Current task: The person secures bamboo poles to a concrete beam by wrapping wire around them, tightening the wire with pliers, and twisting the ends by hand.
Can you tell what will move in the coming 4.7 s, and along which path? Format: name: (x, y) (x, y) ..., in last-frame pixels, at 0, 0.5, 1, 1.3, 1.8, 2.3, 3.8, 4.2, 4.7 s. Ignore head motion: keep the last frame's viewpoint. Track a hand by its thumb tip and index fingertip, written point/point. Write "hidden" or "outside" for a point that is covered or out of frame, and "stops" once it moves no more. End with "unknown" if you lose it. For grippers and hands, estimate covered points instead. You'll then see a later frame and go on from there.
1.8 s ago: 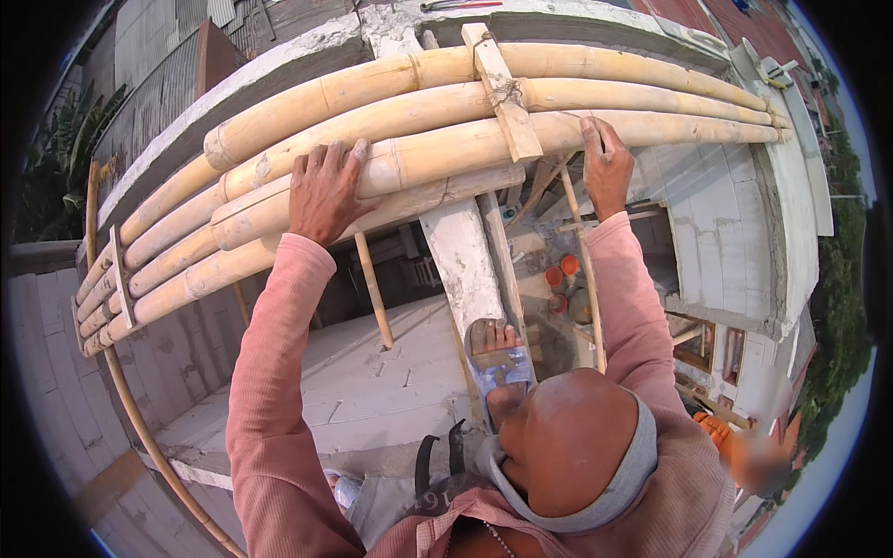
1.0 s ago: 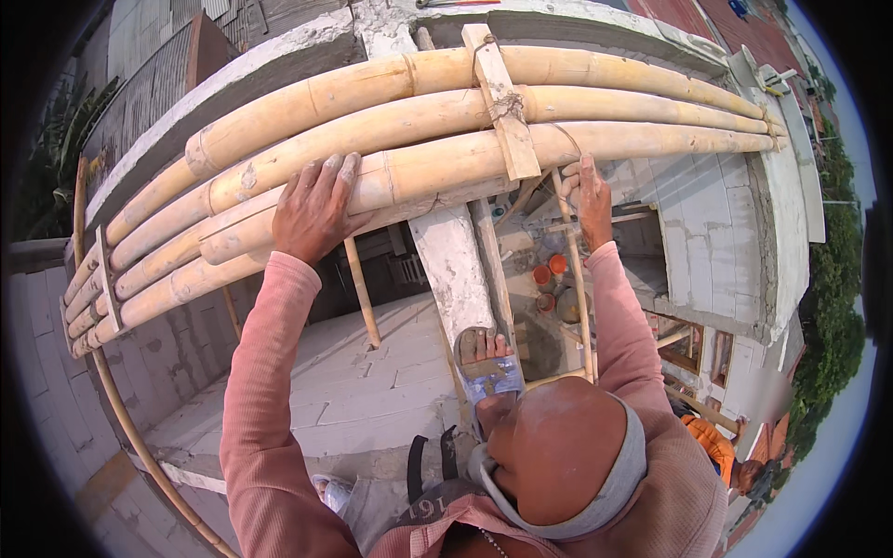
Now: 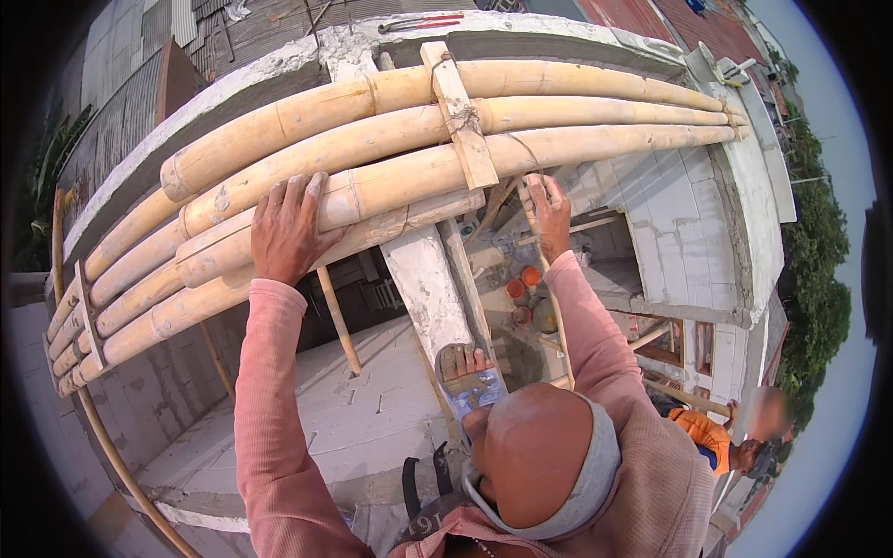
thin metal tie wire: (530, 153) (540, 160) (546, 166) (551, 165) (555, 157) (515, 171) (514, 164) (518, 161) (513, 150)
left hand: (337, 228)/(318, 172) (336, 230)/(316, 173) (341, 227)/(315, 170) (342, 225)/(317, 174) (381, 221)/(354, 182) (378, 216)/(357, 162) (380, 214)/(363, 161) (389, 214)/(372, 157) (333, 146)/(304, 110)
right hand: (534, 178)/(528, 181) (580, 131)/(556, 137) (555, 188)/(540, 198) (559, 178)/(556, 167) (553, 171)/(551, 168) (521, 185)/(516, 183) (540, 196)/(524, 203) (486, 201)/(489, 197) (563, 129)/(568, 134)

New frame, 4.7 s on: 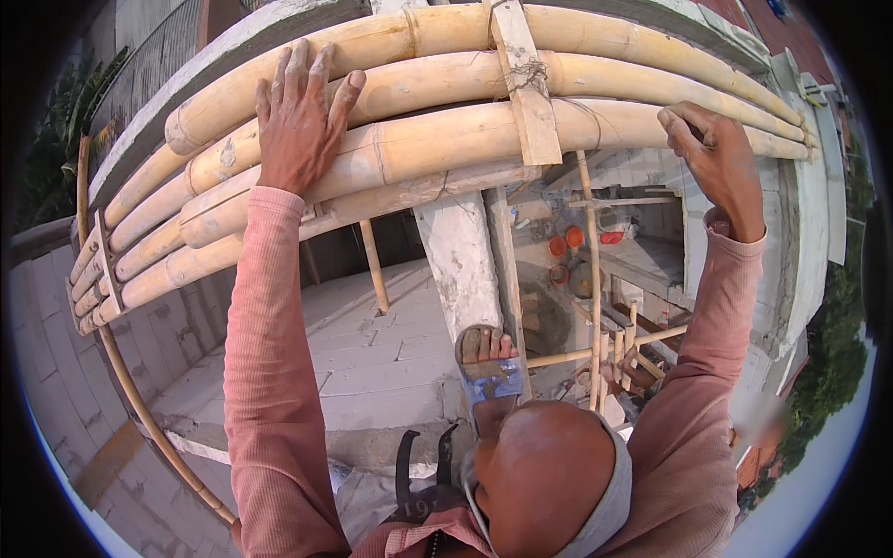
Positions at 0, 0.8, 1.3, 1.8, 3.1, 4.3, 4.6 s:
red-handled pliers: hidden outside outside (718, 13) (631, 192) (592, 301) (599, 296)
thin metal tie wire: (597, 123) hidden hidden (610, 126) (612, 144) (624, 144) (635, 147)
left hand: (368, 88)/(336, 43) (400, 92)/(358, 42) (402, 90)/(361, 42) (397, 83)/(360, 26) (590, 200)/(585, 186) (597, 162)/(591, 157) (602, 167)/(605, 160)
right hand: (660, 110)/(663, 117) outside outside unknown

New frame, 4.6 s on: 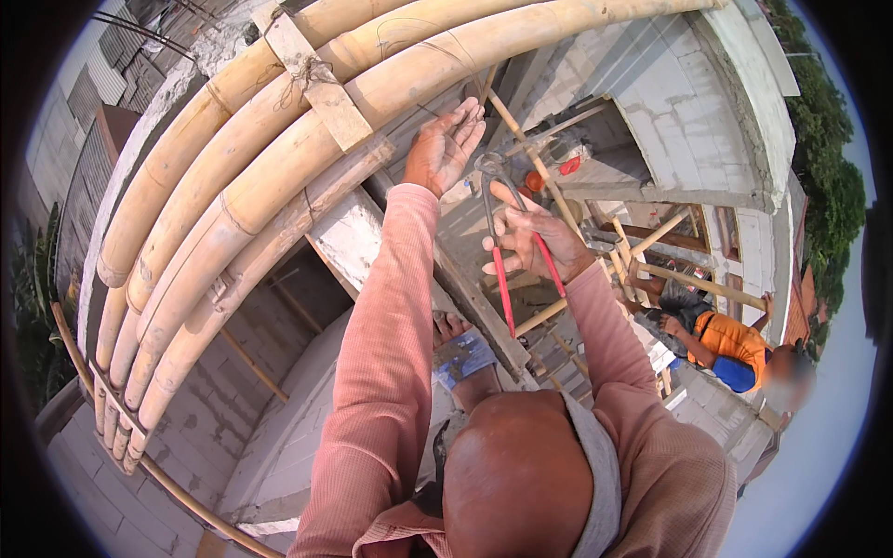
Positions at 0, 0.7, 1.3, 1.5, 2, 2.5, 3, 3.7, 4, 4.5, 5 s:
red-handled pliers: (513, 234) (500, 235) (494, 238) (496, 232) (516, 189) (502, 210) (497, 243) (495, 251) (502, 242) (509, 199) (496, 243)
thin metal tie wire: (470, 73) (461, 92) (453, 93) (447, 95) (421, 109) (427, 111) (405, 98) (413, 115) (413, 114) (424, 118) (421, 121)
left hand: (455, 110)/(459, 101) (445, 126)/(461, 145) (444, 127)/(460, 149) (440, 132)/(457, 150) (448, 136)/(454, 162) (462, 153)/(479, 152) (426, 138)/(439, 147) (436, 142)/(475, 150) (434, 141)/(470, 145) (457, 139)/(476, 145) (454, 147)/(469, 161)
right hand: (517, 210)/(492, 186) (505, 193)/(469, 182) (499, 192)/(458, 183) (498, 194)/(453, 182) (517, 205)/(510, 174) (488, 236)/(491, 211) (506, 266)/(512, 250) (515, 222)/(473, 198) (506, 217)/(475, 194) (510, 221)/(513, 191) (489, 236)/(485, 233)

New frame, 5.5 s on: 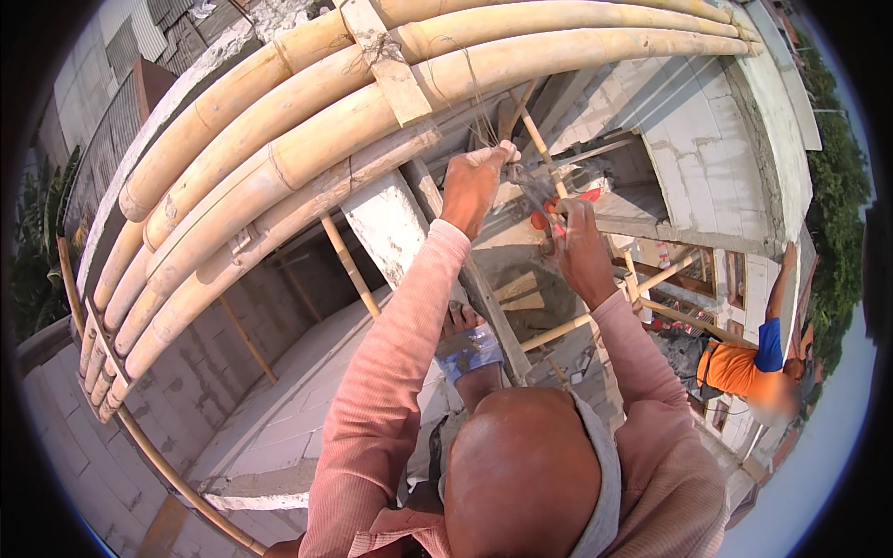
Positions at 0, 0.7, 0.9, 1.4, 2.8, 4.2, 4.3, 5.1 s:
red-handled pliers: (547, 212) (543, 218) (559, 205) (546, 244) (530, 231) (456, 273) (451, 272) (431, 233)
thin metal tie wire: (479, 112) (484, 112) (478, 109) (482, 101) (465, 115) (437, 120) (439, 121) (425, 147)
left hand: (507, 146)/(515, 158) (500, 149)/(497, 161) (503, 143)/(510, 156) (495, 126)/(487, 125) (473, 146)/(477, 157) (451, 166)/(452, 172) (449, 166)/(450, 171) (416, 156)/(408, 163)
right hand: (556, 224)/(560, 207) (545, 245)/(547, 229) (574, 233)/(574, 216) (562, 233)/(519, 242) (527, 251)/(544, 224) (471, 294)/(467, 273) (461, 288)/(456, 266) (447, 168)/(424, 168)

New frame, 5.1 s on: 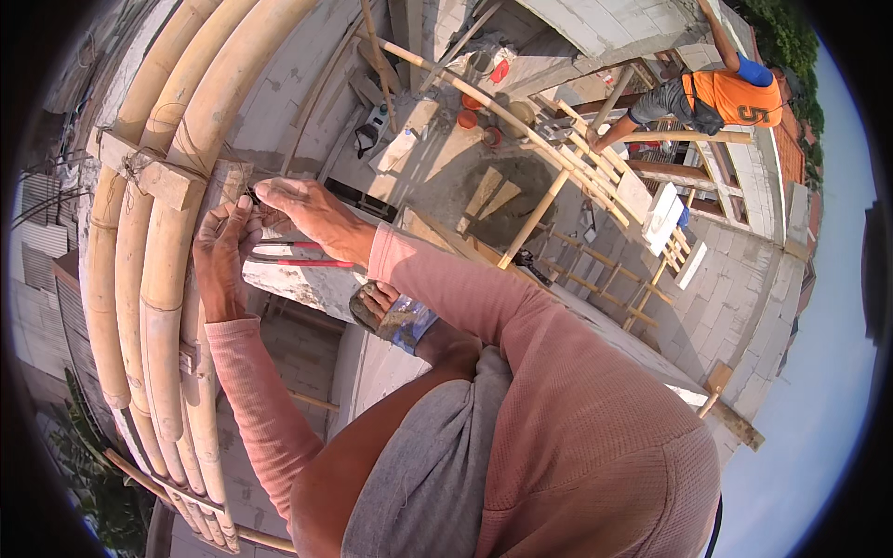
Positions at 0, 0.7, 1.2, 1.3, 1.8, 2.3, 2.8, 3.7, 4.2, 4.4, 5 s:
thin metal tie wire: (240, 188) (232, 180) (235, 136) (231, 134) (205, 146) (217, 126) (182, 135) (210, 130) (174, 127) (163, 201) (183, 370)
left hand: (237, 203)/(240, 210) (225, 201)/(234, 213) (233, 175)/(242, 178) (211, 182)/(227, 184) (91, 183)/(113, 169) (71, 117)/(89, 107) (100, 162)/(126, 149) (72, 127)/(94, 122) (100, 198)/(125, 191) (71, 261)/(92, 242) (194, 476)/(199, 441)
right hand: (262, 194)/(255, 202) (270, 196)/(269, 199) (285, 136)/(275, 130) (274, 124)/(266, 132) (262, 144)/(258, 128) (252, 130)/(252, 141) (206, 170)/(219, 164) (245, 127)/(234, 126) (291, 32)/outside unknown

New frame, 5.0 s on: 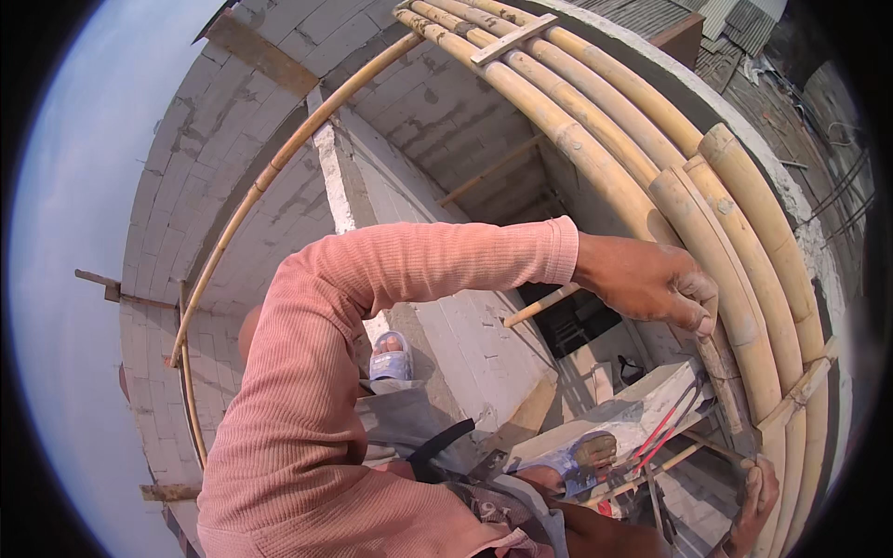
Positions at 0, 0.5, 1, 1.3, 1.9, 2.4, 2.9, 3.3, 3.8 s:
thin metal tie wire: (726, 384) (723, 444) (730, 280) (673, 206) (676, 205) (652, 196) (743, 212) (747, 191) hidden
left hand: (702, 331)/(691, 335) (701, 417)/(705, 417) (646, 169)/(618, 166) (668, 182)/(673, 179) (593, 188)/(609, 191) (589, 174)/(594, 168) (734, 212)/(735, 207) (729, 211)/(730, 208) (345, 21)/(321, 33)
right hand: (762, 450)/(761, 436) (735, 481)/(727, 472) (808, 390)/(804, 382) (786, 236)/(785, 199) (769, 200)/(765, 174) (738, 219)/(729, 202) (789, 224)/(781, 216) (782, 216)/(776, 207) (793, 220)/(786, 199)

